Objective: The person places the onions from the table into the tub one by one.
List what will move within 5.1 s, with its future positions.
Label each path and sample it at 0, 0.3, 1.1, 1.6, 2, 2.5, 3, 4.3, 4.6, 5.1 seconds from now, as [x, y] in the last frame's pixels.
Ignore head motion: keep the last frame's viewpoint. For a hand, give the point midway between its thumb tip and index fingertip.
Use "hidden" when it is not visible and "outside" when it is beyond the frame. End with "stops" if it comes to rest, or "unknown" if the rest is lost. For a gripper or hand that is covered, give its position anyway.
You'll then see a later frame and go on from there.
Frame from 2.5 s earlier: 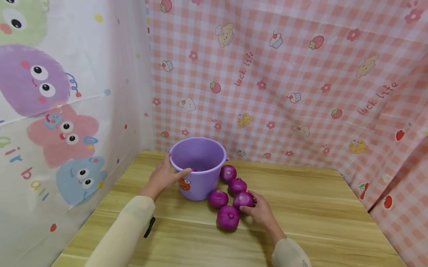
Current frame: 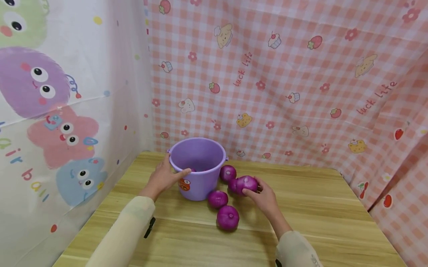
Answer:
purple onion: [247, 185] [247, 182] [244, 169] [239, 162] [232, 158] [224, 155] [214, 152] [198, 161] [200, 166] [200, 166]
right hand: [246, 180] [246, 177] [243, 164] [238, 158] [232, 155] [224, 151] [216, 148] [203, 146] stops

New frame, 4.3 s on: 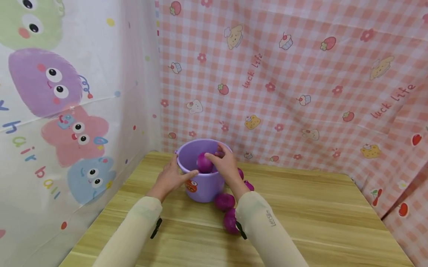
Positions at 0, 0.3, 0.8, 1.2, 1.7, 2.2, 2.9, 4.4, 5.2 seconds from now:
right hand: [211, 147] [211, 148] [214, 149] [220, 150] [229, 153] [238, 160] [242, 179] [236, 210] [236, 213]

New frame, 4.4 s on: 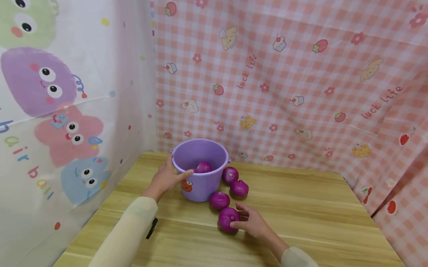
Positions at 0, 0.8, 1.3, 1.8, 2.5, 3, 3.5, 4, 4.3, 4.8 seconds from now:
large purple onion: [229, 220] [229, 219] [232, 217] [236, 201] [241, 180] [240, 168] [236, 159] [225, 153] [218, 151] [208, 149]
right hand: [231, 209] [231, 211] [232, 210] [237, 195] [242, 175] [241, 164] [238, 156] [227, 149] [221, 147] [211, 145]

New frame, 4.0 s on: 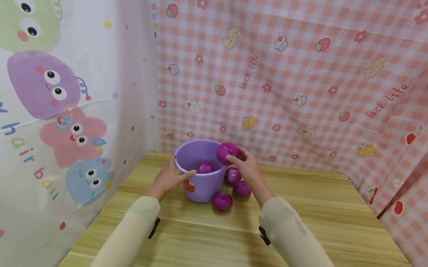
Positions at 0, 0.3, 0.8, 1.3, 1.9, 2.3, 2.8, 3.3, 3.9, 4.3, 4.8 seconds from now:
large purple onion: [227, 154] [220, 151] [211, 150] [206, 152] [193, 169] stops
right hand: [229, 150] [223, 148] [213, 146] [210, 146] [214, 148] [218, 149] [227, 150] [234, 153] [236, 167] [233, 177] [230, 185]

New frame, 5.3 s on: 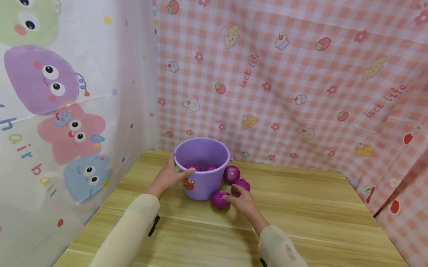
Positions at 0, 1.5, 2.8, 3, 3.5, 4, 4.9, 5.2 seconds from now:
purple onion: [220, 200] [222, 199] [234, 184] [237, 181] [242, 173] [245, 165] [238, 153] [233, 150]
right hand: [226, 187] [223, 194] [233, 180] [236, 177] [241, 168] [243, 162] [239, 150] [232, 148]

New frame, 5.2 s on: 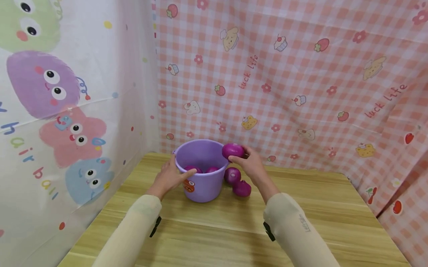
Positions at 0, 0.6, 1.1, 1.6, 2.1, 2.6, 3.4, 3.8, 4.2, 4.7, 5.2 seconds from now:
purple onion: [233, 151] [220, 151] [214, 153] [210, 161] [202, 169] stops
right hand: [232, 149] [221, 149] [216, 151] [214, 152] [218, 151] [224, 149] [236, 153] [239, 157] [242, 166] [241, 172] [242, 176]

